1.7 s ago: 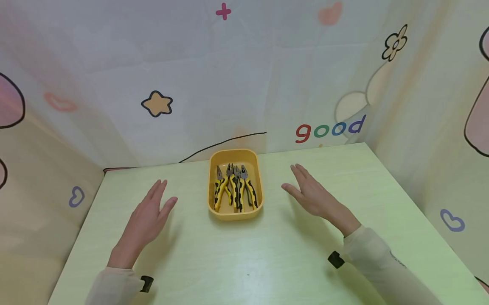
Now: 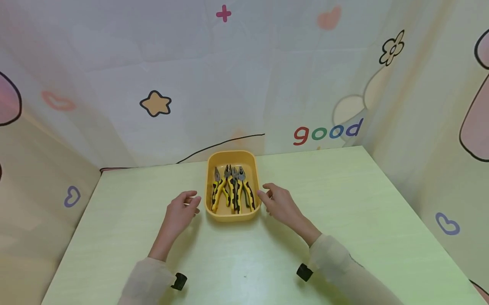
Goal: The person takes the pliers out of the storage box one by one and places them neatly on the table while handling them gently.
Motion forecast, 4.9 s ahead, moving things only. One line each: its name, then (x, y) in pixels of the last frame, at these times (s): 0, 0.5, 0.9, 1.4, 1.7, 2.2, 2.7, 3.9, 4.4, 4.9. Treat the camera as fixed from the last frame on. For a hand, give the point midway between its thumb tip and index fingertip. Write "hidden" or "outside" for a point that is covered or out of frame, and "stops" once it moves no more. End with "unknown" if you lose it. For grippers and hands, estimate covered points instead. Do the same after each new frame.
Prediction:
yellow plastic storage box: (233, 186) (233, 186) (233, 186) (233, 186) (233, 186) (233, 187) (234, 189) (235, 196) (236, 200) (237, 204)
yellow and black pliers: (228, 181) (228, 181) (228, 181) (228, 181) (228, 181) (229, 182) (229, 185) (230, 192) (230, 195) (231, 197)
left hand: (204, 191) (211, 193) (213, 196) (213, 196) (213, 196) (213, 197) (214, 200) (215, 208) (215, 212) (215, 215)
right hand: (261, 187) (259, 189) (259, 190) (258, 196) (258, 196) (258, 196) (259, 198) (263, 208) (264, 211) (265, 214)

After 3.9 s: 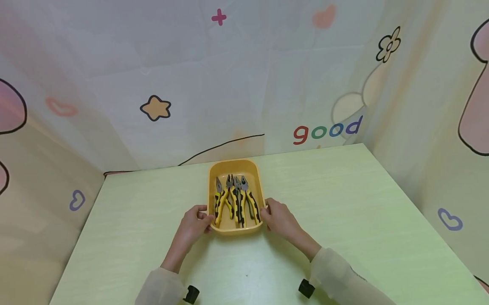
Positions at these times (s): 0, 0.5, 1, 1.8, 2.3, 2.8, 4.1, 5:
yellow plastic storage box: (235, 197) (236, 200) (237, 204) (237, 209) (238, 211) (238, 215) (239, 220) (239, 220)
yellow and black pliers: (231, 192) (231, 195) (232, 198) (232, 203) (232, 206) (232, 209) (233, 213) (233, 213)
left hand: (216, 209) (216, 212) (216, 215) (217, 221) (217, 224) (218, 227) (219, 234) (219, 233)
right hand: (264, 208) (265, 210) (265, 213) (267, 220) (269, 224) (270, 227) (272, 233) (269, 233)

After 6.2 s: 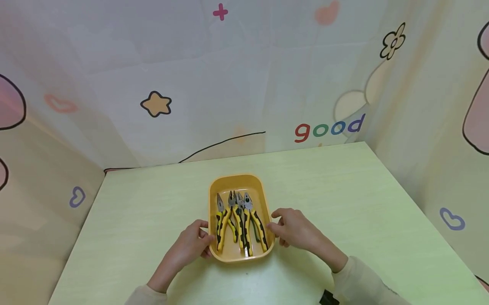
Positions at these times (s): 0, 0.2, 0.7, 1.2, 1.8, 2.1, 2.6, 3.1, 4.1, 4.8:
right hand: (270, 217) (270, 217) (269, 212) (265, 207) (256, 207) (249, 210) (241, 212) (236, 219) (231, 224) (232, 230)

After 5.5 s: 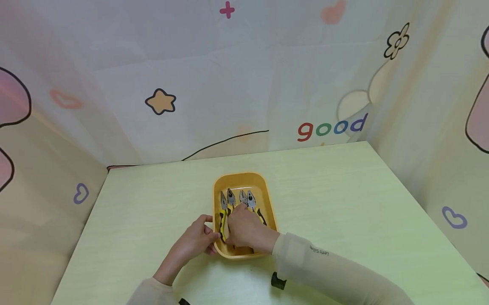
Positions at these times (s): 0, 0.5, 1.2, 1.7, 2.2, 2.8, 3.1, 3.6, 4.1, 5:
yellow and black pliers: (232, 207) (232, 210) (234, 210) (239, 209) (237, 207) (237, 204) (237, 204) (238, 201) (240, 196) (243, 188)
right hand: (236, 231) (236, 224) (238, 217) (236, 209) (236, 200) (235, 198) (234, 196) (235, 197) (238, 195) (242, 188)

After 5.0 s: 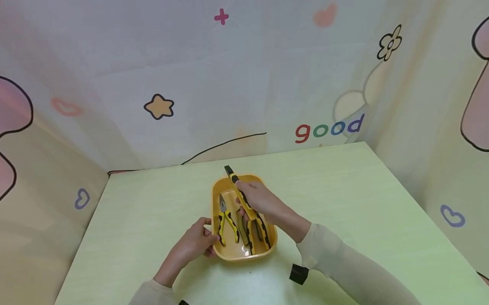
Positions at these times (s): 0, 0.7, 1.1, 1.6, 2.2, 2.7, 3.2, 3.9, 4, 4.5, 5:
yellow and black pliers: (239, 190) (240, 180) (240, 173) (239, 168) (237, 170) (238, 168) (239, 170) (247, 173) (249, 173) (258, 171) (265, 171)
right hand: (240, 190) (240, 181) (239, 177) (238, 174) (241, 171) (243, 171) (243, 172) (251, 173) (253, 173) (261, 173) (267, 173)

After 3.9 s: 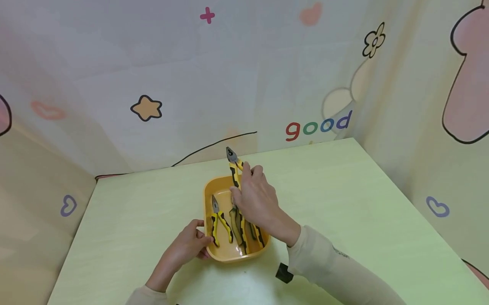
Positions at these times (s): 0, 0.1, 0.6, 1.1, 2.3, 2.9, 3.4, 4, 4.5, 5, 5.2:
yellow and black pliers: (238, 172) (240, 172) (249, 170) (256, 170) (271, 168) (279, 168) (288, 167) (298, 167) (306, 167) (314, 167) (318, 167)
right hand: (242, 173) (244, 173) (252, 172) (258, 172) (272, 170) (281, 171) (288, 171) (297, 170) (305, 170) (313, 170) (316, 170)

